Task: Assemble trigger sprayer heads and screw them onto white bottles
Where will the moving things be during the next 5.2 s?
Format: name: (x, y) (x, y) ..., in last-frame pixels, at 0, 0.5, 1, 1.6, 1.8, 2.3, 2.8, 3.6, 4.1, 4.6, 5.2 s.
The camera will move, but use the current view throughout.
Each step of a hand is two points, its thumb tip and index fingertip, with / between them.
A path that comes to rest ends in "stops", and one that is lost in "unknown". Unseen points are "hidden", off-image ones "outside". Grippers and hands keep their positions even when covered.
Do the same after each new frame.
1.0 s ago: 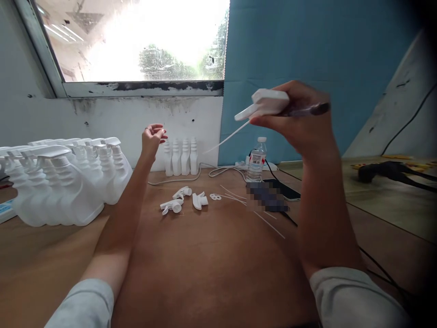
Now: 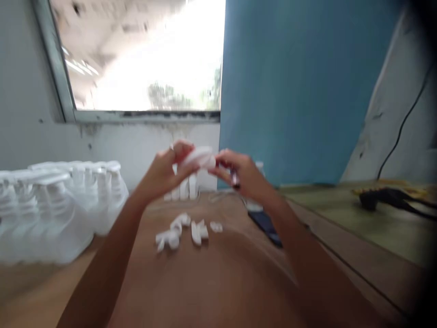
clear-handled screwdriver: (234, 178) (234, 192) (226, 197) (230, 174) (228, 191) (246, 162) (230, 177) (208, 195) (210, 190) (204, 197) (207, 198)
white trigger sprayer head: (199, 159) (197, 168) (198, 173) (171, 165) (165, 162) (175, 177) (181, 183) (179, 178) (179, 184) stops
thin white dip tube: hidden hidden hidden (247, 208) (250, 224) hidden hidden hidden hidden hidden hidden
left hand: (200, 171)/(194, 163) (213, 176)/(205, 167) (208, 174)/(204, 167) (176, 150)/(173, 151) (169, 143)/(164, 151) (182, 154)/(178, 167) (192, 162)/(187, 174) (186, 167)/(179, 175) (187, 166)/(181, 173) (187, 165)/(183, 173) (192, 169)/(186, 179)
right hand: (210, 176)/(217, 177) (208, 181)/(215, 184) (202, 181)/(221, 188) (222, 184)/(229, 189) (222, 205)/(229, 208) (222, 153)/(225, 169) (204, 172)/(200, 182) (193, 191)/(198, 196) (191, 184)/(197, 189) (191, 191)/(183, 185) (194, 191)/(184, 189)

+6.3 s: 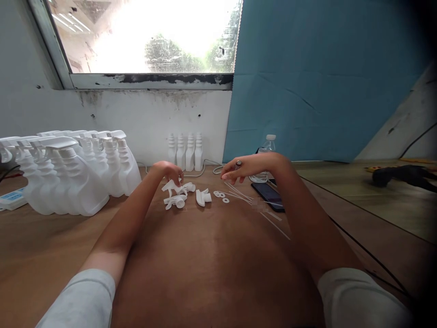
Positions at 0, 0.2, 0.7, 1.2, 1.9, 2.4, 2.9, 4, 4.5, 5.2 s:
clear-handled screwdriver: (237, 166) (239, 165) (244, 164) (239, 161) (272, 127) (271, 125) (262, 145) hidden hidden (374, 116)
white plastic bottle: (129, 170) (129, 170) (131, 173) (131, 171) (208, 196) (192, 167) (180, 174) (154, 169) (151, 154) (160, 157)
white trigger sprayer head: (118, 136) (118, 136) (124, 134) (130, 132) (219, 124) (237, 107) (245, 161) hidden hidden (315, 123)
left hand: (180, 190)/(181, 185) (179, 189)/(181, 183) (145, 120)/(143, 120) (138, 126)/(144, 129) (207, 111)/(203, 101) (200, 183)/(208, 155) (172, 186)/(204, 170) (169, 172)/(183, 166) (159, 149)/(147, 141) (164, 165)/(154, 154)
right hand: (223, 179)/(222, 180) (224, 180)/(224, 180) (228, 181)/(225, 182) (221, 177)/(216, 178) (217, 142)/(227, 152) (230, 118)/(229, 130) (241, 157)/(225, 163) unknown

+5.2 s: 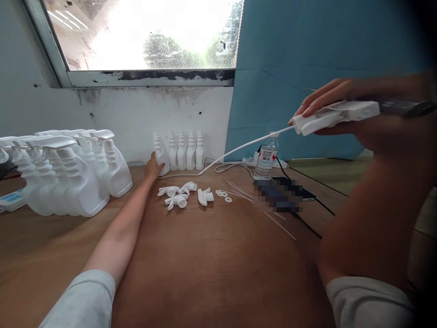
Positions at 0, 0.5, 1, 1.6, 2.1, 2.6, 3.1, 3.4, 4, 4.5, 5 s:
clear-handled screwdriver: (399, 108) (370, 113) (363, 104) (250, 131) (245, 136) (250, 142) (265, 121) (244, 148) (268, 126) (235, 151) (227, 156)
white plastic bottle: (160, 156) (166, 151) (167, 164) (167, 164) (167, 164) (167, 164) (167, 164) (167, 164) hidden hidden hidden
white trigger sprayer head: (335, 117) (311, 117) (317, 90) (216, 122) (204, 123) (205, 136) (194, 134) (187, 137) (190, 159) (191, 163) (192, 163)
thin white dip tube: (244, 146) (235, 144) (243, 133) (238, 176) (246, 169) (252, 162) (259, 156) (256, 175) hidden hidden hidden
left hand: (164, 164)/(154, 152) (169, 166)/(163, 160) (167, 158)/(164, 155) (216, 137)/(217, 116) (210, 138)/(207, 116) (204, 143)/(199, 131) (200, 148)/(198, 127) (191, 148)/(195, 132) (191, 166)/(194, 155) (188, 168)/(194, 163) (189, 168)/(189, 164)
right hand: (313, 131)/(312, 119) (299, 136)/(298, 116) (291, 116)/(303, 99) (215, 133)/(220, 138) (210, 136)/(229, 144) (214, 140)/(240, 149) (229, 120)/(249, 137) (227, 159)/(239, 162) (228, 132)/(240, 145) (216, 158)/(209, 160) (217, 163)/(205, 168)

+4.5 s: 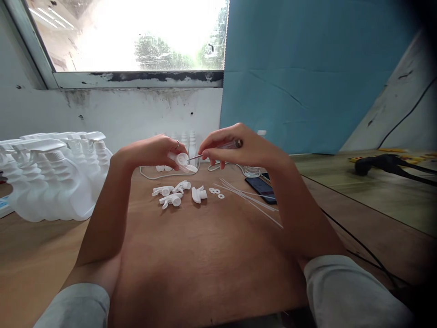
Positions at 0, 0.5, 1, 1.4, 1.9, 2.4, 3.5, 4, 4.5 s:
clear-handled screwdriver: (222, 149) (215, 154) (218, 150) (220, 141) (217, 140) (209, 146) (218, 146) (233, 146) (237, 147)
white trigger sprayer head: (183, 162) (184, 162) (188, 166) (184, 157) (185, 160) (189, 163) (188, 160) (175, 168) (169, 177)
small white ring gasket: hidden hidden hidden hidden (183, 156) (186, 157) (185, 150) (204, 160) (217, 191)
left hand: (180, 167)/(186, 163) (182, 167)/(181, 163) (184, 169)/(190, 165) (183, 165)/(186, 154) (183, 165)/(190, 156) (185, 169)/(192, 159) (183, 163)/(184, 158) (174, 170)/(172, 166) (169, 182)/(173, 175)
right hand: (205, 156)/(199, 158) (206, 161)/(196, 166) (205, 159)/(204, 163) (204, 152)/(204, 153) (212, 147)/(210, 147) (217, 144)/(214, 142) (204, 153)/(198, 154) (213, 160)/(207, 163) (221, 164)/(218, 165)

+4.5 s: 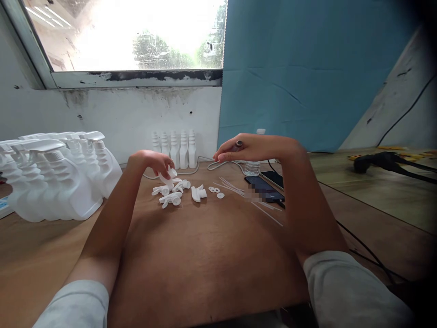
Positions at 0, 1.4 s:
clear-handled screwdriver: (236, 146) (249, 141)
right hand: (220, 163)/(217, 164) (230, 158)/(228, 160)

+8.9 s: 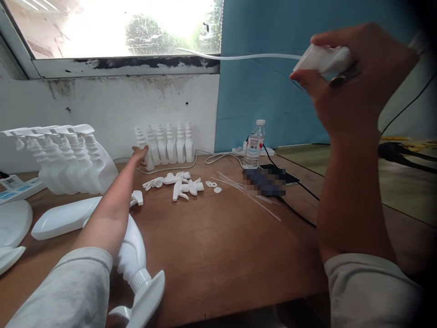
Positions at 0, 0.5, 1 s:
clear-handled screwdriver: (339, 79) (309, 90) (252, 120)
white trigger sprayer head: (324, 62) (292, 76) (241, 122)
thin white dip tube: (239, 56) (219, 68) (196, 130)
right hand: (294, 78)/(311, 41) (270, 92)/(280, 61) (234, 129)/(237, 121)

